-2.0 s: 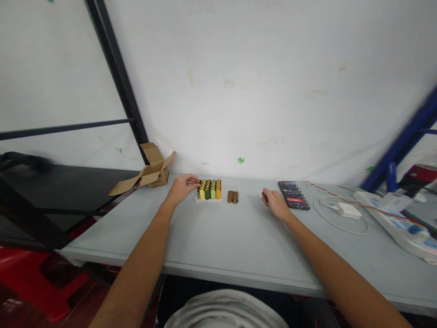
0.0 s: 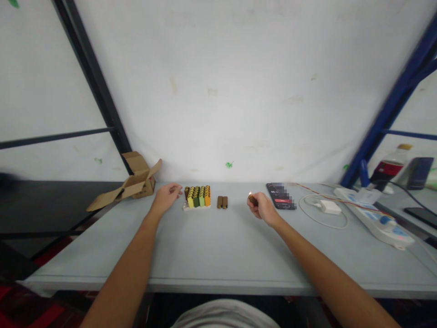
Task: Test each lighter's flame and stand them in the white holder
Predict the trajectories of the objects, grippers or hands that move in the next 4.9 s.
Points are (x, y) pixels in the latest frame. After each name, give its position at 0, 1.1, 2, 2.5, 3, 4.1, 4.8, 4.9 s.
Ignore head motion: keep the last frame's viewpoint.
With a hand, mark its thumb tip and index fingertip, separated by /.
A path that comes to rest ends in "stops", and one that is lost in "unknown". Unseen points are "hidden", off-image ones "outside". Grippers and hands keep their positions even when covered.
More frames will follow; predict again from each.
brown lighter: (253, 200) (176, 178) (185, 193) (185, 195) hidden hidden hidden hidden
brown lighter: (225, 202) (225, 202) (234, 209) (244, 194) (254, 197) (254, 198) stops
left hand: (183, 187)/(182, 190) (179, 176)/(179, 177) (190, 199)/(187, 199) (190, 202)/(185, 201) (180, 194)/(179, 191) (182, 193)/(182, 193) stops
right hand: (252, 195)/(253, 207) (238, 213)/(229, 200) (235, 213)/(232, 212) (246, 192)/(242, 195) (253, 189)/(253, 200) (253, 192)/(254, 204) stops

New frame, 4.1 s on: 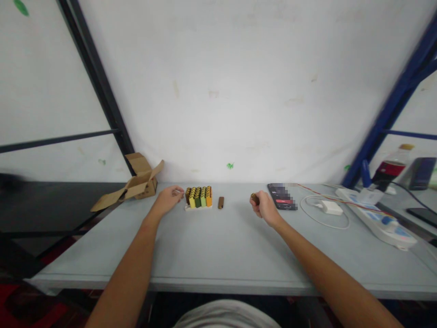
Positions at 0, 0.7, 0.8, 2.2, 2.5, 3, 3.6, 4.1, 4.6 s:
brown lighter: (255, 199) (253, 201) (253, 200) (185, 196) (188, 198) hidden hidden hidden hidden
brown lighter: (221, 202) (221, 202) (221, 202) (223, 203) (226, 207) (231, 208) (244, 190) (242, 198) (240, 202)
left hand: (184, 194)/(184, 194) (185, 194)/(185, 194) (185, 193)/(184, 193) (188, 200)/(183, 197) (191, 201)/(185, 199) (183, 206)/(184, 202) (184, 199)/(185, 195) (188, 199)/(186, 197) (187, 199)/(187, 198)
right hand: (254, 193)/(255, 205) (253, 195)/(253, 207) (253, 194)/(253, 206) (233, 213)/(220, 207) (234, 212)/(223, 209) (232, 206)/(231, 210) (242, 190)/(241, 193) (240, 193)/(244, 205) (241, 197)/(241, 207)

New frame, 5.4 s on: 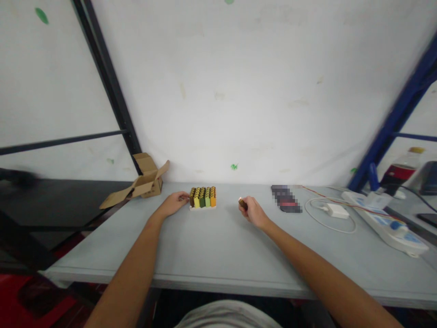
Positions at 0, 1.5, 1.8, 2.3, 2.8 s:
brown lighter: (243, 204) (186, 187) (188, 198) (192, 202) (192, 202)
left hand: (192, 198)/(192, 199) (187, 182)/(186, 183) (190, 195)/(187, 194) (195, 201)/(189, 200) (197, 205)/(189, 202)
right hand: (242, 198)/(244, 210) (241, 203)/(238, 199) (243, 204)/(241, 204) (244, 204)/(241, 207) (245, 203)/(244, 204)

